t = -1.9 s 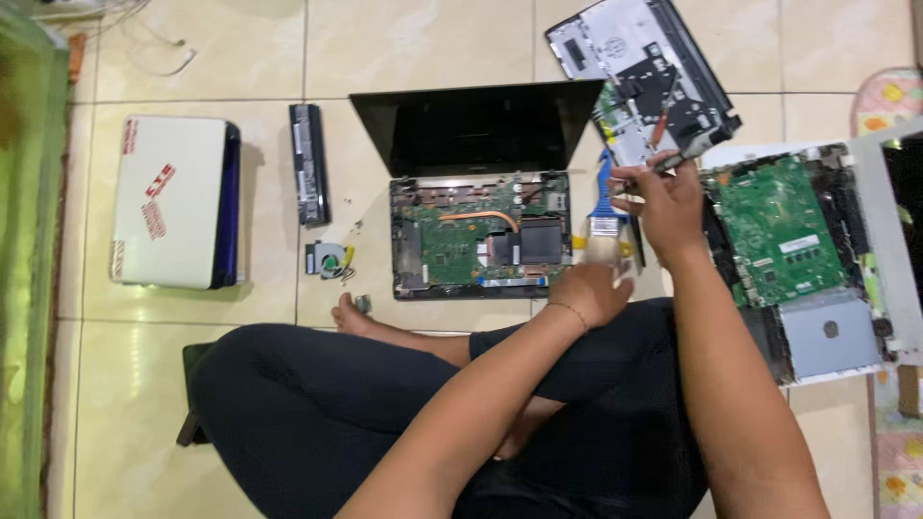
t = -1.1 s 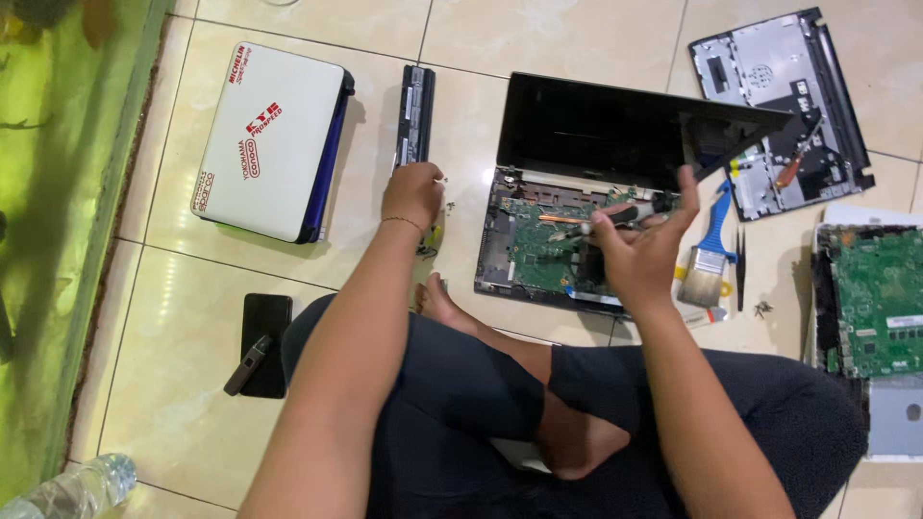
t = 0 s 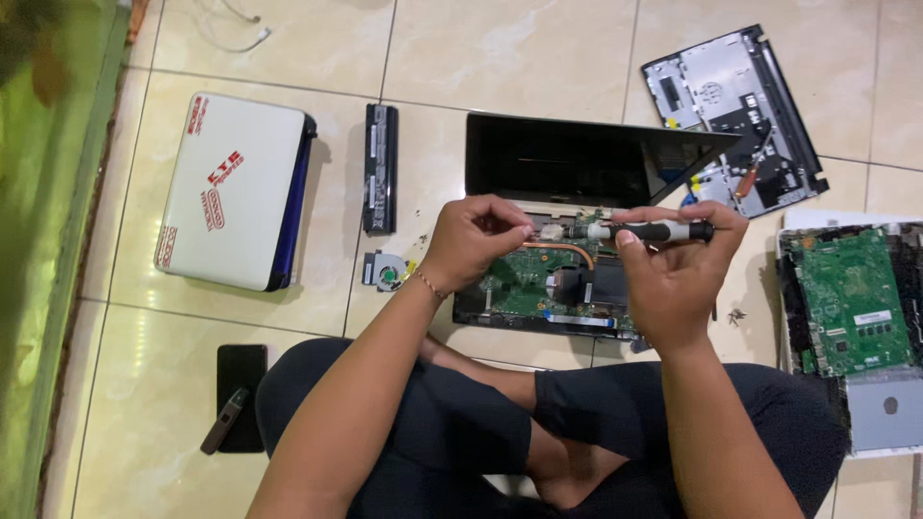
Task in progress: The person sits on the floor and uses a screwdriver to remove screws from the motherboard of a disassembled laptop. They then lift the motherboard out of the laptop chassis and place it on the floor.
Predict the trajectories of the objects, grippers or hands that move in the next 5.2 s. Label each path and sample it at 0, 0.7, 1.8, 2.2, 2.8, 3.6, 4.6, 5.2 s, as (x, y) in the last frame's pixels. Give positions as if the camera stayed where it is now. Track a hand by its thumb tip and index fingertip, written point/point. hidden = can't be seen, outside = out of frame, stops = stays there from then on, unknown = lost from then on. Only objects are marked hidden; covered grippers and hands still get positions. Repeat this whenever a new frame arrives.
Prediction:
black and white screwdriver: (640, 231) (666, 242) (585, 224) (578, 227) (571, 229) (542, 238) (531, 237) (531, 235)
left hand: (531, 234)/(530, 222) (536, 245)/(525, 232) (542, 301)/(542, 261) (542, 302)/(544, 259) (538, 300)/(543, 260) (535, 318)/(536, 276) (539, 323)/(535, 283) (539, 324)/(534, 282)
right hand: (625, 231)/(689, 212) (644, 241)/(716, 242) (580, 226)/(607, 211) (573, 230)/(596, 214) (565, 232)/(584, 220) (545, 237)/(561, 212) (536, 231)/(547, 195) (540, 225)/(556, 203)

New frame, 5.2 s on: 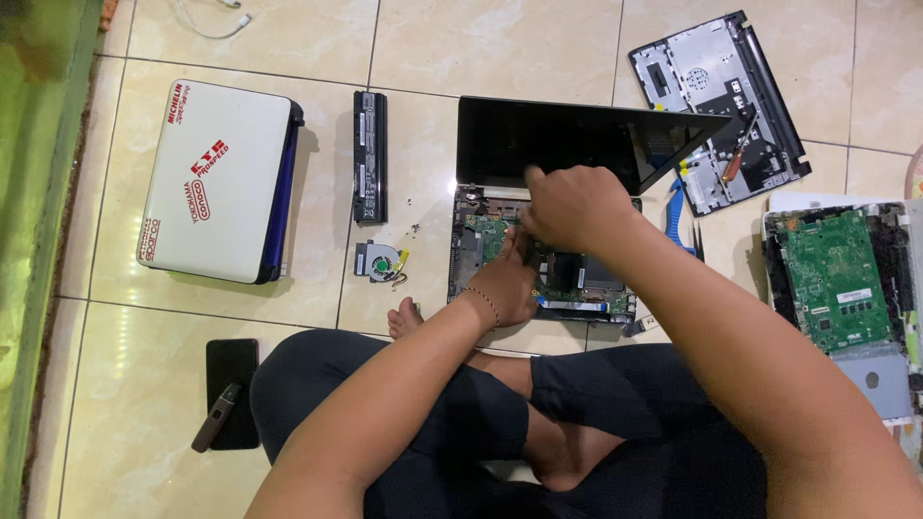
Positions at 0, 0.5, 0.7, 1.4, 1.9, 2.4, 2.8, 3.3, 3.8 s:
black and white screwdriver: (525, 216) (526, 216) (524, 214) (523, 217) (524, 214) (528, 214) (527, 215) (579, 209) (603, 223)
left hand: (534, 307)/(528, 266) (534, 303)/(527, 267) (535, 308)/(528, 267) (533, 310)/(526, 270) (532, 309)/(525, 268) (531, 309)/(527, 262) (531, 312)/(527, 265) (440, 210)/(440, 200) (408, 205)/(411, 215)
right hand: (535, 206)/(549, 184) (531, 205)/(547, 175) (538, 206)/(543, 176) (531, 206)/(548, 185) (535, 202)/(553, 184) (541, 211)/(539, 179) (538, 212)/(539, 184) (566, 218)/(581, 207) (585, 213)/(606, 210)

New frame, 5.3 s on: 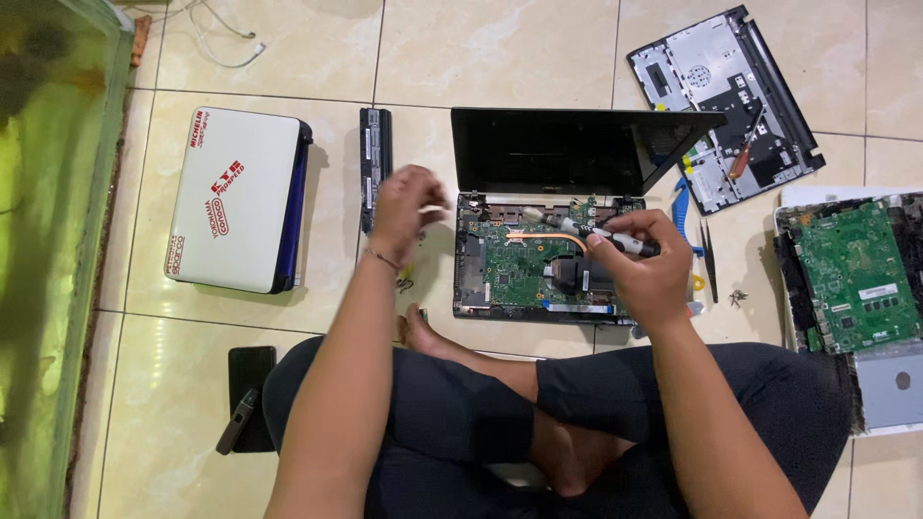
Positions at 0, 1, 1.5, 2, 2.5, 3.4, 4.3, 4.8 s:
black and white screwdriver: (600, 235) (589, 237) (603, 230) (552, 234) (546, 232) (495, 234) (491, 219) (491, 221)
left hand: (431, 182)/(434, 185) (490, 197)/(491, 202) (481, 228)/(481, 220) (493, 240)/(495, 241) (496, 244)/(490, 244) (493, 240)/(488, 240) (512, 241)/(504, 196) (513, 239)/(513, 183)
right hand: (597, 232)/(619, 223) (587, 236)/(613, 233) (594, 226)/(615, 219) (542, 240)/(552, 230) (534, 238)/(547, 228) (500, 242)/(526, 230) (497, 229)/(509, 201) (503, 225)/(515, 213)

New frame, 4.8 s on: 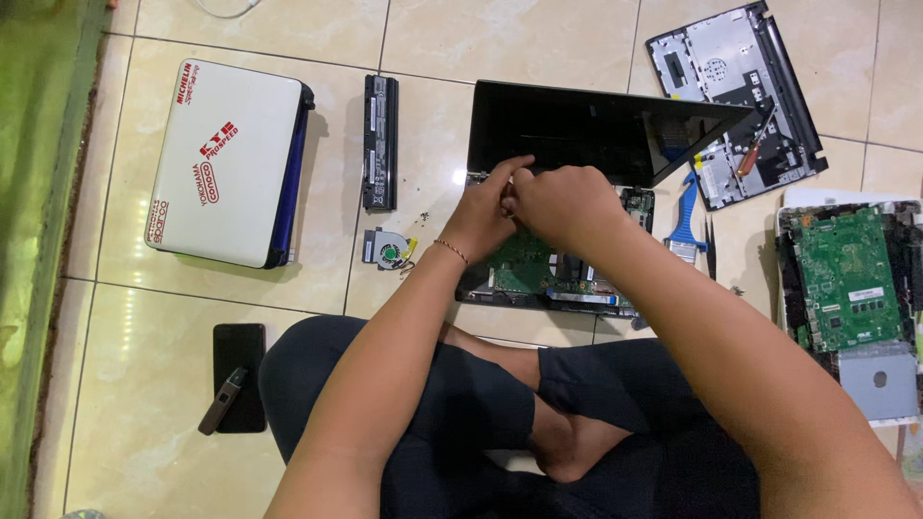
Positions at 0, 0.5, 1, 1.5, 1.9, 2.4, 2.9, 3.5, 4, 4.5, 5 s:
left hand: (527, 223)/(532, 163) (520, 223)/(516, 146) (533, 228)/(534, 171) (519, 224)/(526, 158) (524, 228)/(530, 157) (515, 213)/(517, 213) (526, 218)/(533, 206) (512, 216)/(518, 208) (510, 222)/(516, 205) (500, 227)/(493, 221) (499, 230)/(492, 221)
right hand: (524, 207)/(535, 195) (516, 208)/(529, 189) (525, 212)/(540, 195) (519, 209)/(530, 181) (524, 212)/(539, 190) (520, 206)/(531, 184) (525, 200)/(530, 174) (514, 212)/(528, 180) (524, 204)/(536, 186) (515, 215)/(524, 174) (518, 223)/(534, 198)

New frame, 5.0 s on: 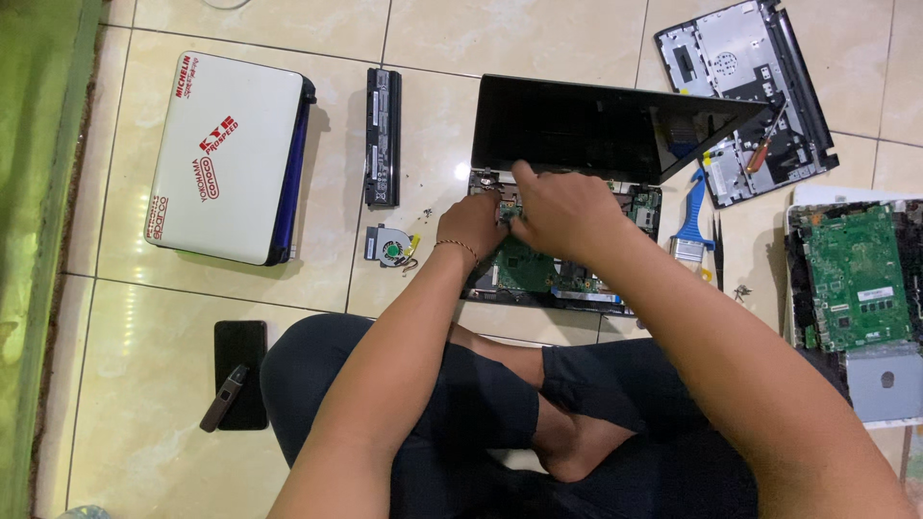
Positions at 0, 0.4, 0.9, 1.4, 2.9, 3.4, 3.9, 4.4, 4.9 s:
black and white screwdriver: (513, 215) (523, 212) (518, 214) (525, 213) (636, 209) (621, 218) (599, 227) (575, 220) (574, 220)
left hand: (503, 227)/(497, 217) (509, 231)/(498, 207) (508, 232)/(494, 222) (513, 229)/(494, 219) (514, 231)/(517, 228) stops
right hand: (524, 220)/(540, 194) (525, 213)/(539, 181) (524, 217)/(539, 186) (539, 213)/(555, 200) (629, 205)/(634, 201) (618, 214)/(626, 208) (593, 223)/(603, 219) (567, 224)/(577, 215) (567, 223)/(579, 215)

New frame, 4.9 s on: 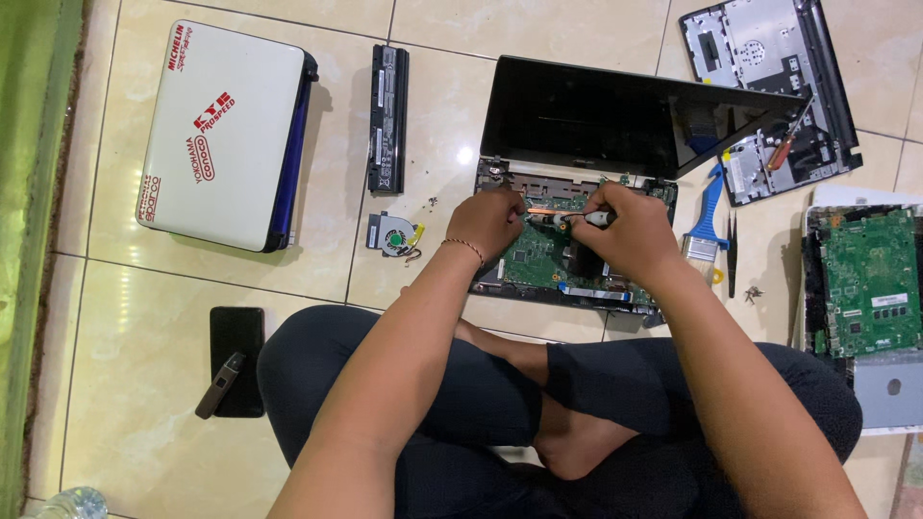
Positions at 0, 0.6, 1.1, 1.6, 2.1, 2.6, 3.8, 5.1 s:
black and white screwdriver: (586, 218) (574, 226) (568, 224) (553, 216) (538, 212) (541, 216) (531, 210) (536, 210)
left hand: (515, 223)/(520, 217) (520, 215)/(518, 211) (524, 218)/(518, 210) (524, 220)/(507, 217) (523, 220)/(507, 216) (521, 220)/(506, 217) (513, 218)/(506, 217) (411, 174)/(417, 169)
right hand: (577, 221)/(590, 213) (556, 229)/(570, 220) (554, 229)/(566, 220) (550, 221)/(560, 213) (533, 217)/(555, 199) (540, 215)/(561, 205) (542, 211)/(560, 193) (541, 216)/(556, 191)

